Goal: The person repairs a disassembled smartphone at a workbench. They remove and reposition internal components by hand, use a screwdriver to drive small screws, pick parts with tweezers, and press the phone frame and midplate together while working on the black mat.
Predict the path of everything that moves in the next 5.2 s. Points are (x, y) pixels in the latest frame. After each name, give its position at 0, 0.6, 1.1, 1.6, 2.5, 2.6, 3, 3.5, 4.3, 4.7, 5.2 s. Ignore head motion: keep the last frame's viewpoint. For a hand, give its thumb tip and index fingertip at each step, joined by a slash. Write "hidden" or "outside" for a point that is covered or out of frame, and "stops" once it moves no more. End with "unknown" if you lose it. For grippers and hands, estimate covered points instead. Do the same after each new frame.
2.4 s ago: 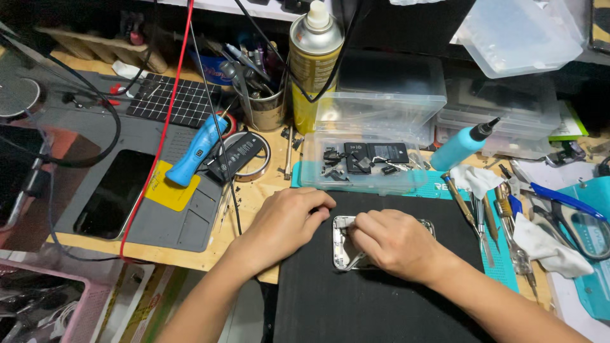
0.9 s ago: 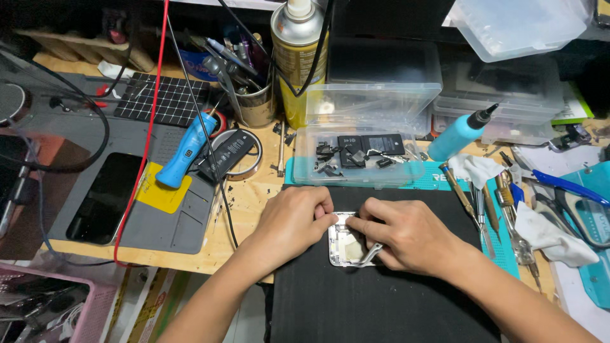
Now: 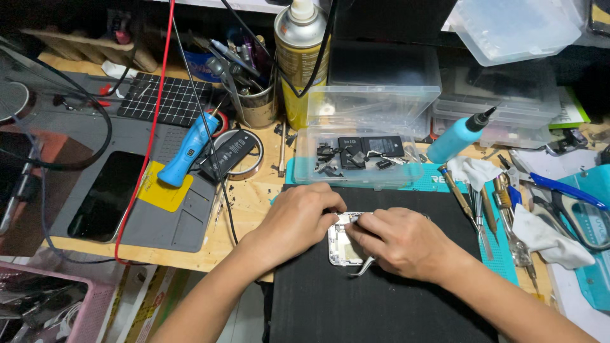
curved metal tweezers: (369, 263) (359, 266) (351, 272) (357, 282) (349, 291) (349, 284) (350, 280) (354, 270) (355, 277) (357, 274) (363, 269)
left hand: (334, 216)/(339, 211) (321, 220)/(324, 214) (315, 218)/(321, 214) (321, 221)/(327, 217) (321, 230)/(326, 224) (322, 225)/(327, 220) (325, 225)/(330, 218) (329, 253)/(327, 225) (328, 289)/(337, 215) (328, 286)/(338, 215) (327, 280)/(338, 209)
right hand: (366, 245)/(351, 229) (362, 255)/(340, 232) (352, 258)/(338, 238) (355, 268)/(343, 251) (348, 282)/(343, 265) (350, 277)/(344, 261) (349, 269)/(340, 252) (359, 260)/(343, 240) (355, 265)/(331, 243) (351, 264)/(333, 244) (359, 257)/(341, 239)

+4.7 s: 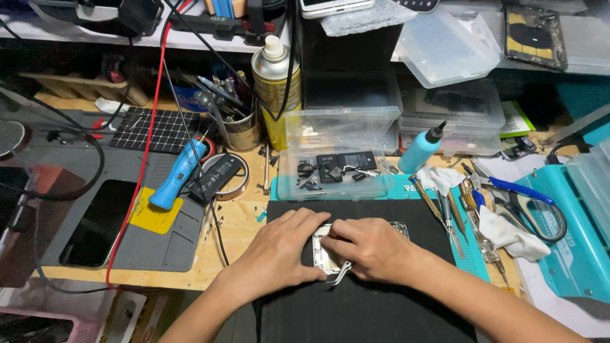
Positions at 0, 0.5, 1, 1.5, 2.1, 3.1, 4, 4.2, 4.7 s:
curved metal tweezers: (347, 266) (352, 262) (354, 258) (348, 262) (353, 260) (353, 249) (414, 241) (410, 245) (376, 260)
left hand: (322, 277)/(326, 215) (322, 273)/(326, 211) (325, 266)/(328, 207) (326, 267)/(329, 209) (325, 267)/(328, 208) (325, 267)/(326, 211) (357, 267)/(354, 232) (357, 268)/(353, 230) (351, 268)/(344, 212)
right hand: (341, 259)/(324, 241) (347, 253)/(331, 237) (354, 249)/(334, 231) (346, 252)/(332, 237) (349, 249)/(333, 232) (353, 244)/(331, 225) (405, 233)/(394, 221) (399, 241)/(389, 225) (370, 254)/(358, 234)

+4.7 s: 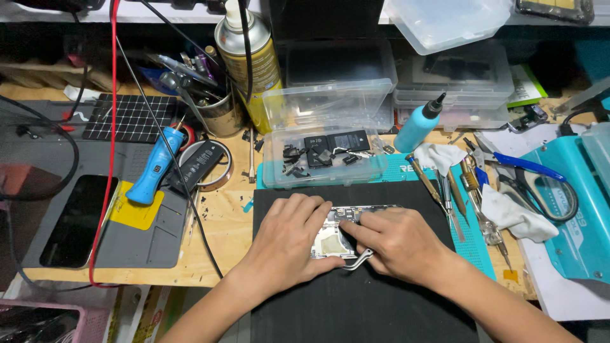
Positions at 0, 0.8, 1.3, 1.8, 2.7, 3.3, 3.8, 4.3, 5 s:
opened silver smartphone chassis: (353, 232) (350, 231) (344, 232) (340, 233) (341, 232) (341, 227) (341, 231) (341, 230) (351, 233)
curved metal tweezers: (367, 254) (348, 261) (363, 226) (364, 226) (372, 217) (382, 204) (387, 219) (389, 218) (414, 191)
left hand: (338, 265)/(329, 203) (333, 264)/(325, 206) (332, 230)/(326, 215) (328, 232)/(322, 212) (323, 226)/(322, 219) (329, 255)/(328, 209) (331, 229)/(322, 217) (327, 228)/(324, 217) (334, 221)/(333, 205)
right hand: (360, 247)/(347, 226) (352, 254)/(335, 228) (367, 222)/(356, 200) (360, 216)/(351, 200) (365, 205)/(359, 193) (373, 206)/(368, 195) (368, 223)/(366, 215) (367, 225)/(365, 215) (380, 203)/(375, 202)

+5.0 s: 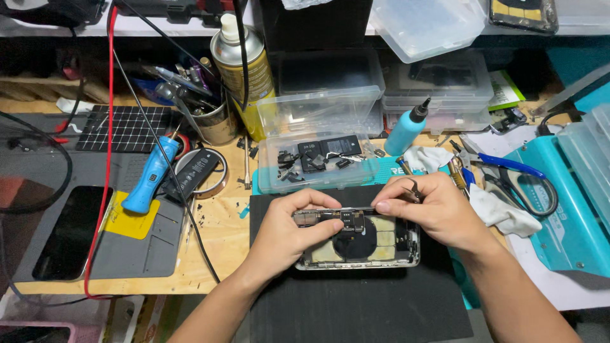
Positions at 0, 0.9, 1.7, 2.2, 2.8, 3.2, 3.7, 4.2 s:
curved metal tweezers: (416, 193) (404, 198) (402, 188) (397, 186) (394, 191) stops
left hand: (338, 225)/(337, 210) (335, 223)/(333, 212) (339, 261)/(336, 200) (311, 178)/(310, 150) (313, 148)/(320, 141) (272, 158)/(274, 141) (281, 161)/(281, 149) (286, 167)/(280, 165)
right hand: (383, 207)/(378, 206) (377, 207)/(371, 206) (388, 197)/(389, 186) (399, 198)/(400, 184) (398, 189)/(405, 178) (383, 175)/(389, 166) (362, 176)/(369, 168) (367, 180)/(373, 172)

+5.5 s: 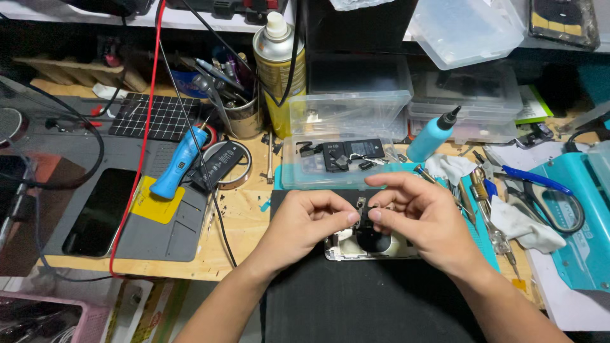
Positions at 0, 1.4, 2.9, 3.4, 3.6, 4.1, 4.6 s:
small dark phone component with metal bracket: (360, 212) (332, 239) (329, 238) stops
left hand: (352, 217)/(356, 217) (316, 211)/(315, 206) (318, 231)/(324, 204) stops
right hand: (375, 214)/(368, 184) (344, 254)/(339, 244) (330, 246)/(353, 234) (330, 248)/(357, 237) (329, 249)/(355, 236) stops

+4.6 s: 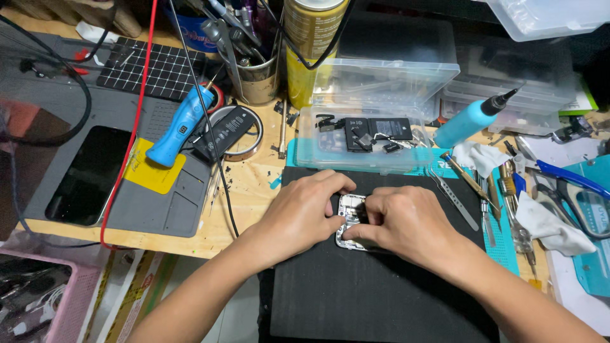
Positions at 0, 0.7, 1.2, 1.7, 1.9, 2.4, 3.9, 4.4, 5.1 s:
left hand: (340, 219)/(349, 191) (351, 253)/(360, 180) (352, 251)/(361, 182) stops
right hand: (349, 236)/(378, 222) (376, 235)/(362, 215) (378, 232)/(363, 214) (376, 233)/(362, 213) (372, 233)/(361, 213) (373, 237)/(363, 214) (372, 235)/(363, 214) (374, 234)/(364, 214) (367, 235)/(359, 213)

